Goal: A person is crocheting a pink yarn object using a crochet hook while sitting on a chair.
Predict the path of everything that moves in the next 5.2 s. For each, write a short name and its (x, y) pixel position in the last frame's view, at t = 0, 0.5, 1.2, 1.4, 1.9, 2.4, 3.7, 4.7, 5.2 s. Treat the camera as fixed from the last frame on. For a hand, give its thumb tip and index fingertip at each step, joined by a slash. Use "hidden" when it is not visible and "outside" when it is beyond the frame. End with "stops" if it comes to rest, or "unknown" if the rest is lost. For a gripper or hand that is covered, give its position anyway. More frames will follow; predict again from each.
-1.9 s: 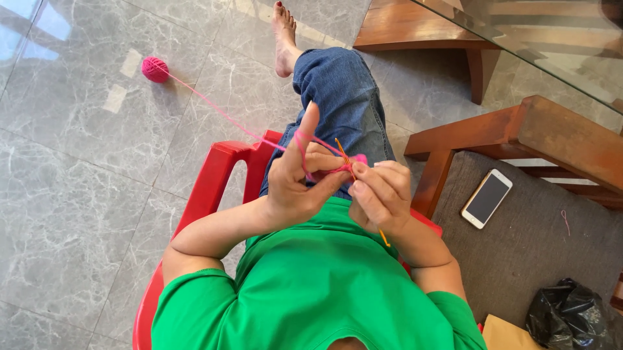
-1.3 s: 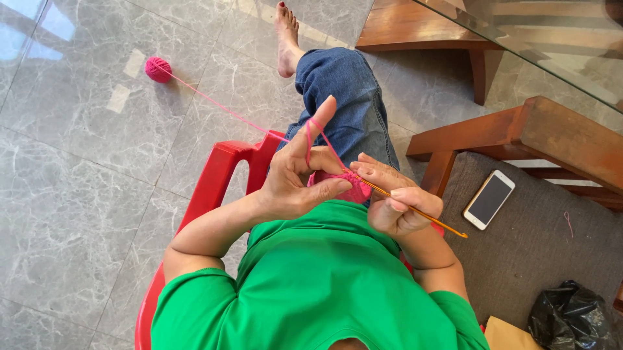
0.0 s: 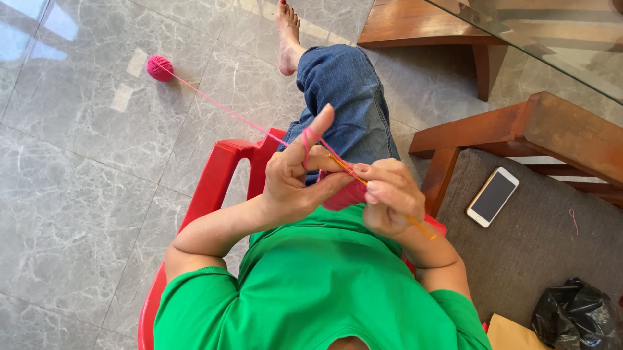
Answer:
orange crochet hook: (382, 195) (395, 198) (418, 214) (423, 207) (417, 206) (427, 197) (416, 204) (396, 175) (360, 195)
pink crocheted piece: (344, 194) (343, 196) (328, 210) (317, 215) (329, 212) (309, 223) (326, 214) (351, 199) (342, 175)
left hand: (351, 177)/(327, 116) (345, 186)/(335, 114) (350, 192)/(361, 140) (348, 191)/(362, 147) (348, 179)/(353, 144) (343, 194)/(358, 155) (339, 180)/(346, 154) (355, 175)/(346, 139) (349, 174)/(340, 128)
right hand: (369, 200)/(370, 191) (386, 205)/(379, 193) (403, 218)/(400, 203) (411, 210)/(403, 197) (402, 206)/(400, 195) (417, 203)/(406, 192) (409, 213)/(400, 199) (380, 176)/(378, 169) (351, 186)/(347, 189)

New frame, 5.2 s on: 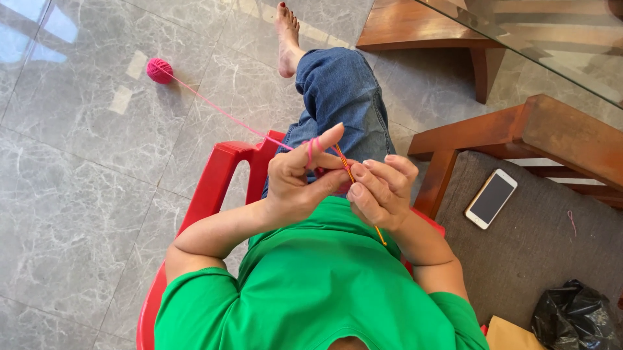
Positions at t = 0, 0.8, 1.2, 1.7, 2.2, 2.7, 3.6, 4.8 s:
orange crochet hook: (360, 194) (412, 203) (400, 171) (394, 154) (400, 172) (387, 207) (362, 195) (384, 167)
pink crocheted piece: (343, 175) (321, 210) (339, 196) (362, 209) (362, 208) (348, 195) (357, 168) (338, 204)
left hand: (350, 174)/(341, 128) (342, 184)/(346, 172) (350, 183)/(345, 166) (342, 187)/(346, 166) (346, 215)/(343, 106) (350, 182)/(335, 105) (353, 182)/(318, 111) (354, 189)/(358, 135)
right hand: (352, 186)/(348, 189) (405, 209)/(397, 197) (404, 173)/(392, 172) (397, 150)/(386, 155) (387, 170)/(384, 170) (376, 205)/(377, 198) (353, 195)/(357, 191) (389, 165)/(377, 165)

